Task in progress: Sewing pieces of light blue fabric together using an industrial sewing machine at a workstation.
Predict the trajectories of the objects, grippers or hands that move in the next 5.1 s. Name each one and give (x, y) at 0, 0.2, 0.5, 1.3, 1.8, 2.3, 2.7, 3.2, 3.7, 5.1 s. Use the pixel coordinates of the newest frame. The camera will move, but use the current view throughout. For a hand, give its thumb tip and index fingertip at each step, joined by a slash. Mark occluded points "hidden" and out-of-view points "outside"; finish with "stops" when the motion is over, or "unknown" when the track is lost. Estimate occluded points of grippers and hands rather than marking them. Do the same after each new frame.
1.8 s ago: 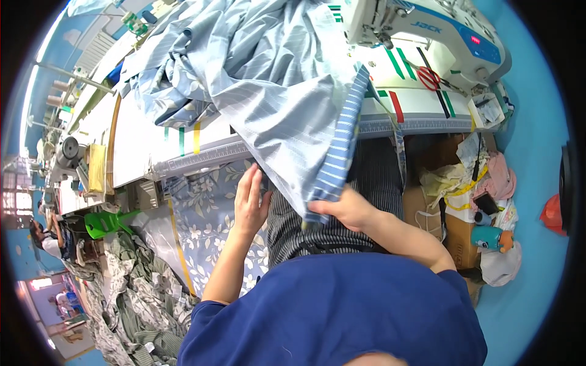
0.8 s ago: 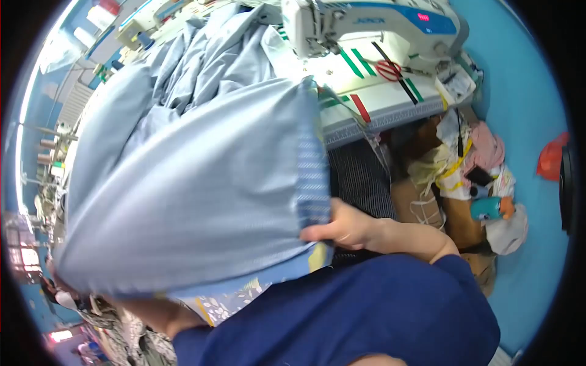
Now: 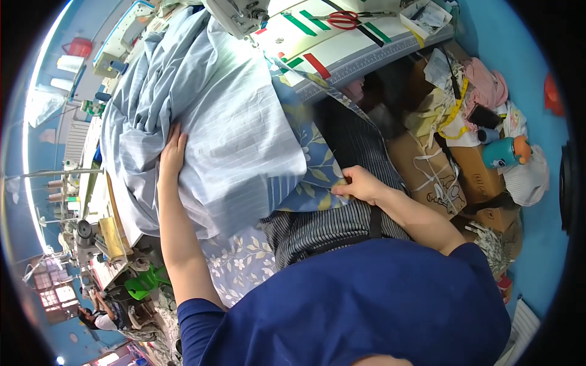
light blue striped and floral fabric: (215, 142) (213, 133) (207, 127) (204, 118) (217, 117) (227, 126) (230, 135) (245, 153) (246, 154) (245, 159)
narrow blue floral fabric strip: (353, 105) (353, 105) (353, 105) (335, 113) (357, 158) (349, 176) (343, 189) (344, 212) (347, 208) (359, 228)
left hand: (183, 133)/(179, 122) (183, 131)/(177, 124) (298, 154)/(302, 144) (220, 152)/(215, 141) (329, 142)/(332, 123) (334, 167)/(339, 156) (339, 200)/(347, 189) (344, 238)/(353, 226) (346, 237)/(355, 225) (352, 240)/(355, 234)
right hand: (331, 192)/(331, 186) (329, 193)/(333, 190) (330, 196)/(333, 191) (350, 138)/(354, 113) (399, 252)/(367, 243) (340, 133)/(342, 115) (339, 198)/(338, 196) (343, 204)/(336, 204) (344, 213)/(335, 212) (351, 203)/(347, 200)

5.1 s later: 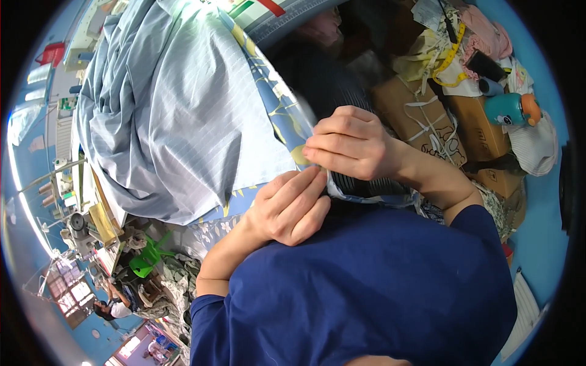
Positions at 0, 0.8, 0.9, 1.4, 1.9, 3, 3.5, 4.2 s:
light blue striped and floral fabric: (183, 119) (171, 113) (172, 109) (167, 94) (180, 80) (173, 66) (113, 60) (125, 52)
narrow blue floral fabric strip: (330, 185) (312, 137) (314, 138) (332, 180) (336, 162) (275, 82) (273, 64) (271, 41)
left hand: (322, 200)/(323, 194) (270, 186)/(277, 176) (280, 182)/(289, 172) (301, 184)/(307, 175) (204, 13)/(199, 10) (186, 0)/outside outside (187, 43)/(172, 20)
right hand: (317, 155)/(309, 152) (322, 155)/(318, 151) (322, 157)/(318, 153) (324, 166)/(324, 163) (334, 154)/(330, 149) (285, 77)/(268, 69) (237, 32)/(227, 25) (232, 20)/(222, 20)

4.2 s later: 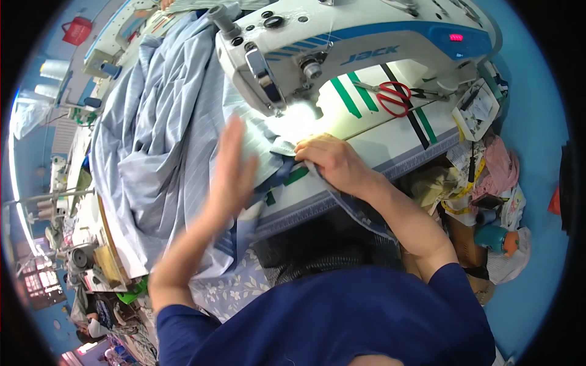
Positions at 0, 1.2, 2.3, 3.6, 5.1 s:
light blue striped and floral fabric: (179, 142) (173, 159) (180, 151) (176, 158) (186, 147)
narrow blue floral fabric strip: (346, 206) (344, 210) (346, 204) (357, 218) (330, 191)
red-handled scissors: (388, 95) (388, 95) (388, 95) (388, 95) (341, 128)
left hand: (253, 157)/(241, 120) (276, 169)/(278, 144) (284, 147)/(282, 143) (289, 162)/(293, 151) (290, 166)/(295, 143)
right hand: (310, 155)/(302, 152) (311, 175)/(301, 163) (313, 168)/(309, 165) (312, 176)/(306, 168) (320, 141)/(350, 136)

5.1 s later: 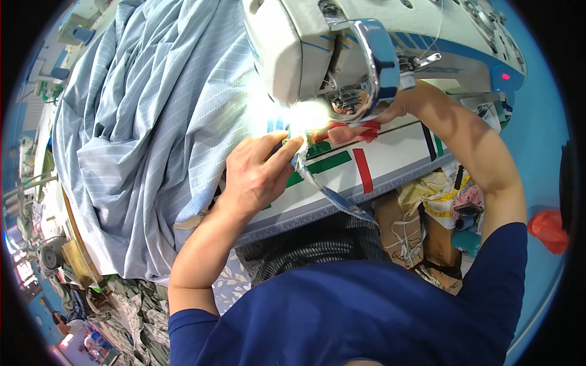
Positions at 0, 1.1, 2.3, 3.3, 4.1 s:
light blue striped and floral fabric: (160, 133) (154, 133) (146, 139) (142, 132) (134, 128)
red-handled scissors: (357, 128) (361, 131) (393, 98) stops
left hand: (287, 162)/(300, 138) (281, 162)/(300, 142) (286, 143)/(295, 131) (280, 125)/(281, 112) (258, 146)/(271, 130)
right hand: (327, 137)/(357, 134) (356, 152)/(354, 128) (316, 171)/(311, 164) (307, 136)/(308, 138) (301, 148)/(296, 143)

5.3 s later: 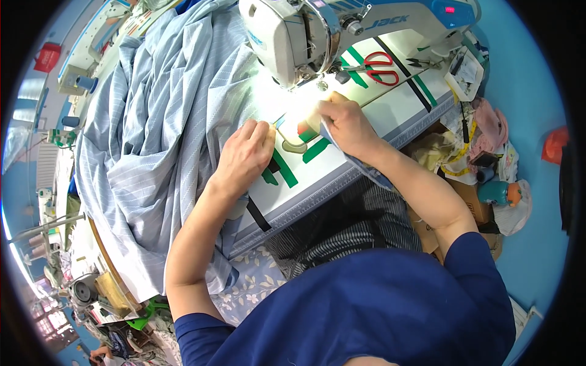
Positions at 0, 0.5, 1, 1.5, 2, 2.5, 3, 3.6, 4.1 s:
light blue striped and floral fabric: (165, 137) (189, 143) (179, 141) (178, 139) (180, 132) (177, 134) (177, 136) (178, 136) (181, 133)
narrow blue floral fabric strip: (357, 165) (362, 166) hidden hidden hidden (346, 161) stops
left hand: (264, 147)/(268, 134) (310, 152)/(312, 148) (302, 130)/(305, 121) (280, 133)/(280, 129) (281, 125)/(281, 121) (286, 129)/(289, 126) (292, 128)/(295, 125) stops
right hand: (316, 116)/(309, 111) (313, 119)/(307, 115) (318, 127)/(312, 123) (319, 128)/(311, 123) (316, 132)/(318, 133) (316, 123)/(313, 121) (313, 95)/(310, 86) (304, 100)/(295, 83) (317, 98)/(317, 90)

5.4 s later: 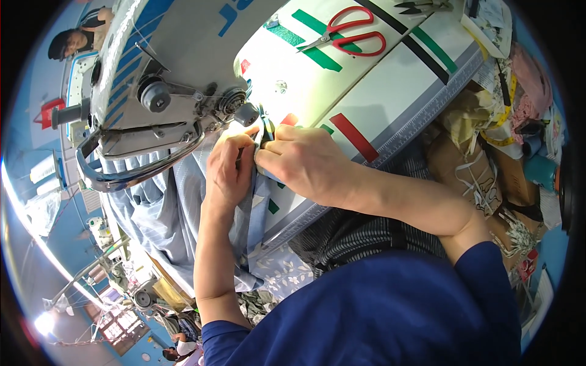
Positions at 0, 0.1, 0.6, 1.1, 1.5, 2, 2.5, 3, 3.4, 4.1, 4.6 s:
light blue striped and floral fabric: (169, 201) (169, 201) (160, 201) (161, 194) (163, 186) (166, 186) (162, 188) (161, 193) (165, 212) (167, 223) (162, 218)
narrow blue floral fabric strip: (266, 172) (265, 172) (264, 180) (324, 191) (337, 189) (350, 184) (346, 180) (357, 158) stops
left hand: (249, 145)/(248, 143) (247, 145)/(247, 143) (254, 148)/(255, 141) (263, 149)/(264, 140) (270, 149)/(270, 139) (276, 146)/(273, 137) (271, 139)/(267, 133) (242, 124)/(236, 123) (247, 156)/(240, 150) (215, 161)/(212, 154) (184, 157)/(182, 153)
right hand: (272, 165)/(274, 164) (271, 165)/(273, 164) (270, 171)/(273, 172) (282, 100)/(276, 97) (275, 96)/(271, 87) (279, 98)/(273, 87) (272, 85)/(262, 77) (317, 141)/(307, 116) (303, 184)/(287, 175) (261, 253)/(261, 249) (271, 258)/(270, 253)

